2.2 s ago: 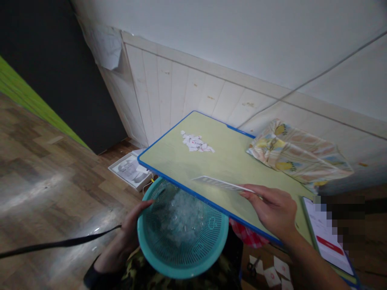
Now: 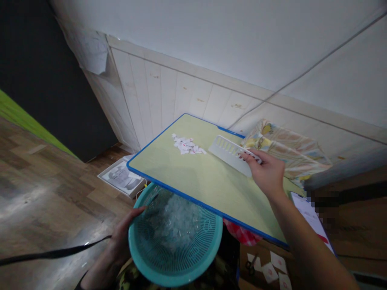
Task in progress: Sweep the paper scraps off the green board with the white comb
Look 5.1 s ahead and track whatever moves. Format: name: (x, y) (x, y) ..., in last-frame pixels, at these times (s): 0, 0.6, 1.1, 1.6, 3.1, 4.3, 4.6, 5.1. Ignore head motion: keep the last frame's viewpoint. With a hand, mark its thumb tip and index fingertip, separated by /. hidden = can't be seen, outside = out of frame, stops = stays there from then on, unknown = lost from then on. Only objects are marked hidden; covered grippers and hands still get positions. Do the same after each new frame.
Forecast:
white slotted comb: (233, 155) (226, 157) (228, 155) (232, 167) (224, 181) (216, 169) (207, 153) (223, 155)
right hand: (244, 154)/(244, 151) (237, 155)/(235, 154) (239, 155)/(237, 153) (244, 165)/(242, 164) (240, 183)/(236, 183) (228, 178)/(223, 176) (220, 158)/(216, 155) (235, 156)/(233, 153)

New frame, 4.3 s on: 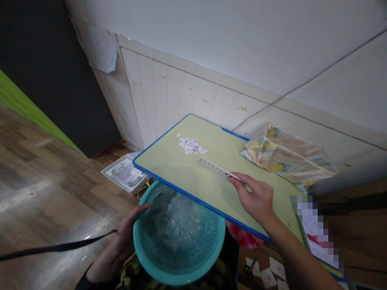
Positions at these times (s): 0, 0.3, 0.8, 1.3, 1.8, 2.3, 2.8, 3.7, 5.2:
white slotted comb: (220, 170) (212, 153) (228, 156) (227, 157) (230, 153) (238, 156) (247, 157) (252, 156) (232, 150)
left hand: (152, 208)/(157, 200) (154, 207)/(154, 208) (153, 207)/(154, 210) (153, 208)/(153, 209) (152, 208)/(154, 209) (152, 209)/(153, 208) (154, 208)/(159, 203) (153, 209)/(158, 200) (154, 208)/(156, 206)
right hand: (233, 179)/(227, 177) (224, 159)/(221, 156) (240, 157)/(238, 155) (238, 156)/(236, 154) (239, 150)/(238, 148) (247, 151)/(246, 150) (254, 150)/(253, 149) (261, 150)/(260, 148) (242, 145)/(241, 143)

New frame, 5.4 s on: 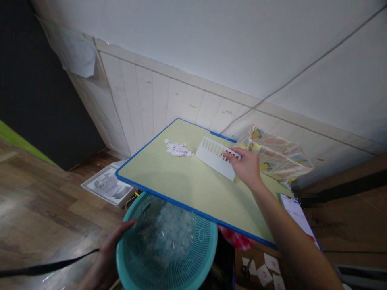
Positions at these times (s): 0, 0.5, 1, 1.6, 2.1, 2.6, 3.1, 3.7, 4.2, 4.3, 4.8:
white slotted comb: (217, 157) (212, 159) (209, 162) (199, 155) (207, 166) (211, 191) (213, 192) (216, 201) (205, 194) (204, 192) (198, 184)
left hand: (140, 224)/(140, 222) (141, 223)/(147, 215) (140, 223)/(145, 214) (139, 223)/(144, 213) (139, 223)/(140, 222) (138, 223)/(140, 218) (138, 222)/(140, 223) (136, 223)/(142, 224) (133, 221)/(138, 221) (131, 221)/(136, 221) (126, 221)/(130, 223)
right hand: (225, 152)/(224, 152) (221, 157)/(220, 156) (219, 159)/(218, 158) (209, 155)/(208, 155) (219, 169)/(217, 167) (228, 195)/(222, 196) (226, 184)/(226, 184) (228, 191)/(228, 190) (218, 185)/(217, 185) (218, 182)/(217, 181) (208, 176)/(209, 176)

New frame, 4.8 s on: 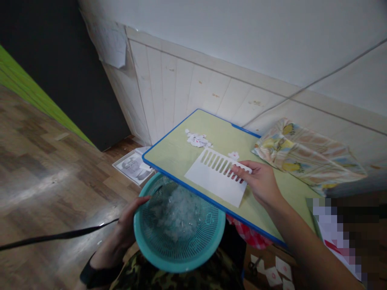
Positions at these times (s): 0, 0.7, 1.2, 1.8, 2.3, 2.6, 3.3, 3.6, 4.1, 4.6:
white slotted comb: (218, 176) (225, 145) (231, 147) (236, 142) (241, 151) (247, 156) (260, 157) (259, 160) (268, 160) (270, 160)
left hand: (150, 199)/(154, 201) (152, 200)/(158, 202) (152, 200)/(155, 201) (153, 201)/(154, 201) (154, 200)/(157, 202) (156, 202)/(159, 201) (158, 202)/(160, 202) stops
right hand: (231, 169)/(231, 169) (234, 141)/(233, 140) (239, 139)/(239, 137) (245, 136)/(245, 135) (252, 141)/(251, 141) (260, 147)/(259, 147) (273, 150)/(273, 149) (273, 154)/(271, 153) (282, 153)/(281, 153) (283, 153)/(281, 153)

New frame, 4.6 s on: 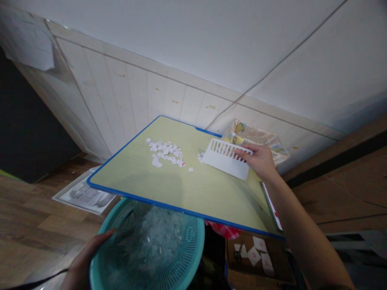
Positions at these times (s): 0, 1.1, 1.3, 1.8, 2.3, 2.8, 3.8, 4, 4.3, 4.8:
white slotted comb: (227, 158) (218, 155) (211, 159) (227, 165) (230, 163) (237, 158) (217, 158) (213, 160) (206, 155) (206, 155)
left hand: (117, 233)/(115, 232) (116, 233)/(115, 227) (118, 233)/(120, 222) (118, 236)/(120, 232) (119, 235)/(118, 232) (119, 232)/(114, 232) (119, 235)/(115, 232) (118, 234)/(121, 226) (118, 236)/(121, 227) (116, 235)/(117, 228)
right hand: (234, 151)/(235, 150) (225, 148)/(225, 149) (220, 152)/(220, 153) (234, 156)/(234, 156) (239, 156)/(239, 155) (246, 152)/(245, 149) (226, 154)/(226, 153) (221, 160)/(222, 157) (216, 157)/(215, 155) (215, 156)/(213, 154)

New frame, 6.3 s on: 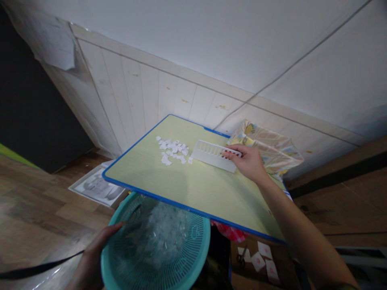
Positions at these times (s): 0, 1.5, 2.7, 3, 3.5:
white slotted comb: (216, 155) (230, 172) (233, 170) (207, 156) (231, 163)
right hand: (225, 153)/(224, 151) (240, 170)/(239, 167) (245, 166)/(245, 162) (218, 155)/(216, 152) (241, 160)/(240, 156)

